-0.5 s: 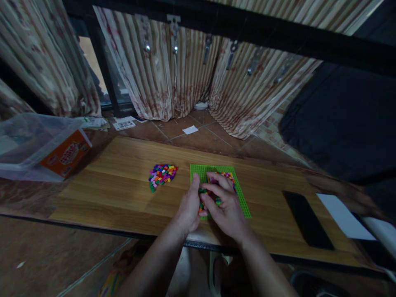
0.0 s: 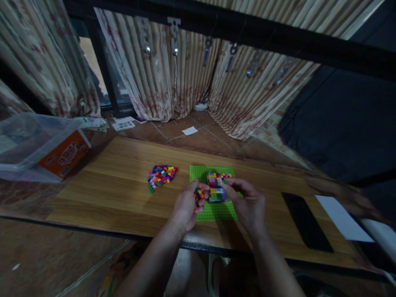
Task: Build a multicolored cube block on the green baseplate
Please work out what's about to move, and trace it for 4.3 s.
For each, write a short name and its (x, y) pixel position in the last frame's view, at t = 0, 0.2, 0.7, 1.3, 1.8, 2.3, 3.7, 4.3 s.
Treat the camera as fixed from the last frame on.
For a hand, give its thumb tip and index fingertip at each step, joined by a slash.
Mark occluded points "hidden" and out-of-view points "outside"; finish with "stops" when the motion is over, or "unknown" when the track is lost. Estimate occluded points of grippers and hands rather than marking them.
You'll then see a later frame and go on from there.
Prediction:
left hand: (198, 179)/(207, 189) (208, 187)/(209, 190) (212, 190)/(213, 192) (209, 187)/(211, 189) (209, 186)/(211, 189) (207, 187)/(210, 187) (208, 183)/(206, 192) (208, 182)/(206, 191)
right hand: (224, 186)/(224, 183) (229, 188)/(227, 186) (224, 187)/(218, 185) (225, 181)/(227, 174) (223, 182)/(225, 174) (235, 181)/(235, 173) (225, 187)/(222, 183) (219, 186)/(218, 185)

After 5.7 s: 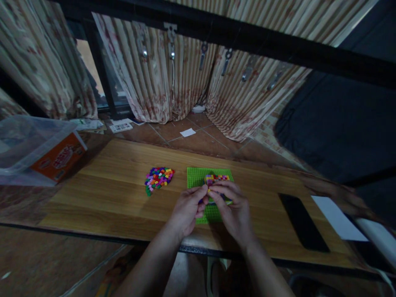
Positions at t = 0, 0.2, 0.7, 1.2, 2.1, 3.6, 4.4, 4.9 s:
handful of small multicolored bricks: (202, 203) (202, 202) (199, 199) (196, 197) (196, 197) (204, 204) (188, 194) (188, 195)
small yellow brick: (209, 191) (210, 190) (212, 194) (219, 185) (214, 187) hidden hidden hidden
left hand: (211, 186)/(207, 196) (212, 186)/(209, 197) (214, 189)/(210, 204) (204, 182)/(201, 192) (204, 182)/(202, 193) (215, 188)/(211, 199) (191, 180)/(197, 184) (190, 180)/(196, 184)
right hand: (212, 193)/(208, 190) (213, 192)/(209, 191) (215, 194)/(211, 195) (221, 188)/(218, 187) (217, 191)/(212, 189) (212, 193)/(208, 191) (214, 189)/(211, 187) (214, 190)/(209, 190)

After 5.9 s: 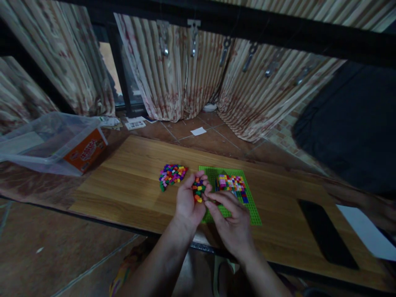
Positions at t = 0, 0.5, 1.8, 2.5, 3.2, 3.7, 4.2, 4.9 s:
small yellow brick: (200, 200) (205, 199) (223, 190) (222, 187) hidden hidden hidden hidden
small yellow brick: hidden hidden hidden (210, 184) (218, 186) (218, 186) (221, 189) (226, 191)
left hand: (196, 175)/(202, 174) (198, 173)/(211, 172) (226, 187)/(220, 195) (212, 181)/(209, 187) (220, 184)/(217, 192) (220, 183)/(217, 192) (223, 187)/(219, 193) (216, 185)/(217, 190)
right hand: (210, 204)/(205, 198) (210, 201)/(206, 200) (225, 193)/(222, 189) (225, 190)/(222, 188) (226, 189)/(222, 188) (226, 191)/(220, 189) (231, 192)/(226, 185) (229, 192)/(224, 190)

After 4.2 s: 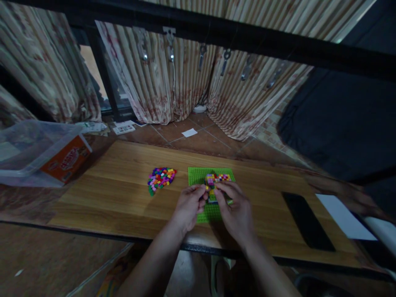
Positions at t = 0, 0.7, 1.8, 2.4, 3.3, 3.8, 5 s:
left hand: (209, 187)/(206, 192) (204, 185)/(205, 190) (207, 187)/(208, 193) (207, 183)/(208, 192) (212, 182)/(214, 202) (205, 187)/(207, 191) (207, 188)/(209, 194)
right hand: (217, 191)/(213, 184) (215, 191)/(211, 189) (213, 197)/(210, 188) (219, 194)/(218, 181) (214, 195)/(210, 195) (221, 190)/(216, 188) (220, 189)/(217, 186)

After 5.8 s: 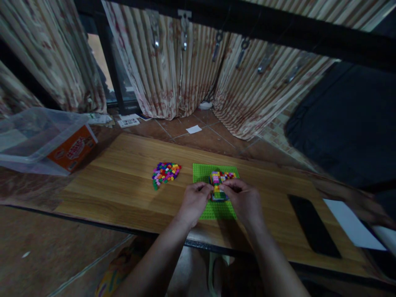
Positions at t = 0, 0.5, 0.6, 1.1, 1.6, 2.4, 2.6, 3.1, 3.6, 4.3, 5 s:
small green brick: hidden hidden hidden (206, 193) (218, 186) (221, 188) (223, 186) hidden hidden hidden hidden
small orange brick: hidden hidden hidden hidden hidden hidden hidden hidden hidden (203, 197) (218, 189)
left hand: (213, 186)/(214, 193) (202, 179)/(207, 181) (197, 177)/(203, 176) (192, 170)/(208, 170) (195, 173)/(207, 173) (206, 185)/(209, 186) (205, 185)/(209, 186) (205, 186)/(209, 186) (205, 184)/(208, 184) (192, 172)/(205, 174) (216, 184)/(213, 191)
right hand: (221, 185)/(221, 187) (230, 182)/(229, 182) (229, 184)/(227, 184) (209, 197)/(205, 191) (221, 189)/(217, 187) (224, 188)/(219, 186) (226, 189)/(221, 185) (226, 181)/(229, 177) (223, 183)/(227, 176) (204, 199)/(203, 195) (221, 192)/(219, 191)

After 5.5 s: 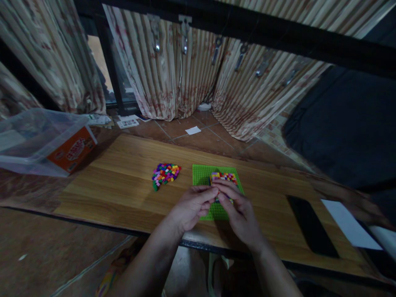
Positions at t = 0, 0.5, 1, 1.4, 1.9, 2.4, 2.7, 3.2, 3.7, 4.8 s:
small orange brick: (218, 191) (230, 187) (224, 187) (223, 187) (223, 186) hidden hidden hidden hidden hidden
small green brick: hidden hidden hidden hidden hidden hidden hidden hidden (207, 194) (230, 188)
left hand: (222, 190)/(218, 196) (216, 183)/(214, 191) (213, 185)/(213, 192) (213, 185)/(213, 192) (215, 185)/(213, 192) (213, 185)/(213, 192) (214, 185)/(212, 192) (209, 180)/(212, 189) (191, 171)/(209, 175) (202, 183)/(206, 186)
right hand: (220, 195)/(212, 187) (230, 191)/(227, 187) (227, 190)/(222, 186) (226, 190)/(224, 186) (227, 189)/(223, 187) (232, 187)/(229, 184) (228, 183)/(230, 177) (226, 183)/(229, 177) (210, 198)/(208, 191) (233, 191)/(229, 185)

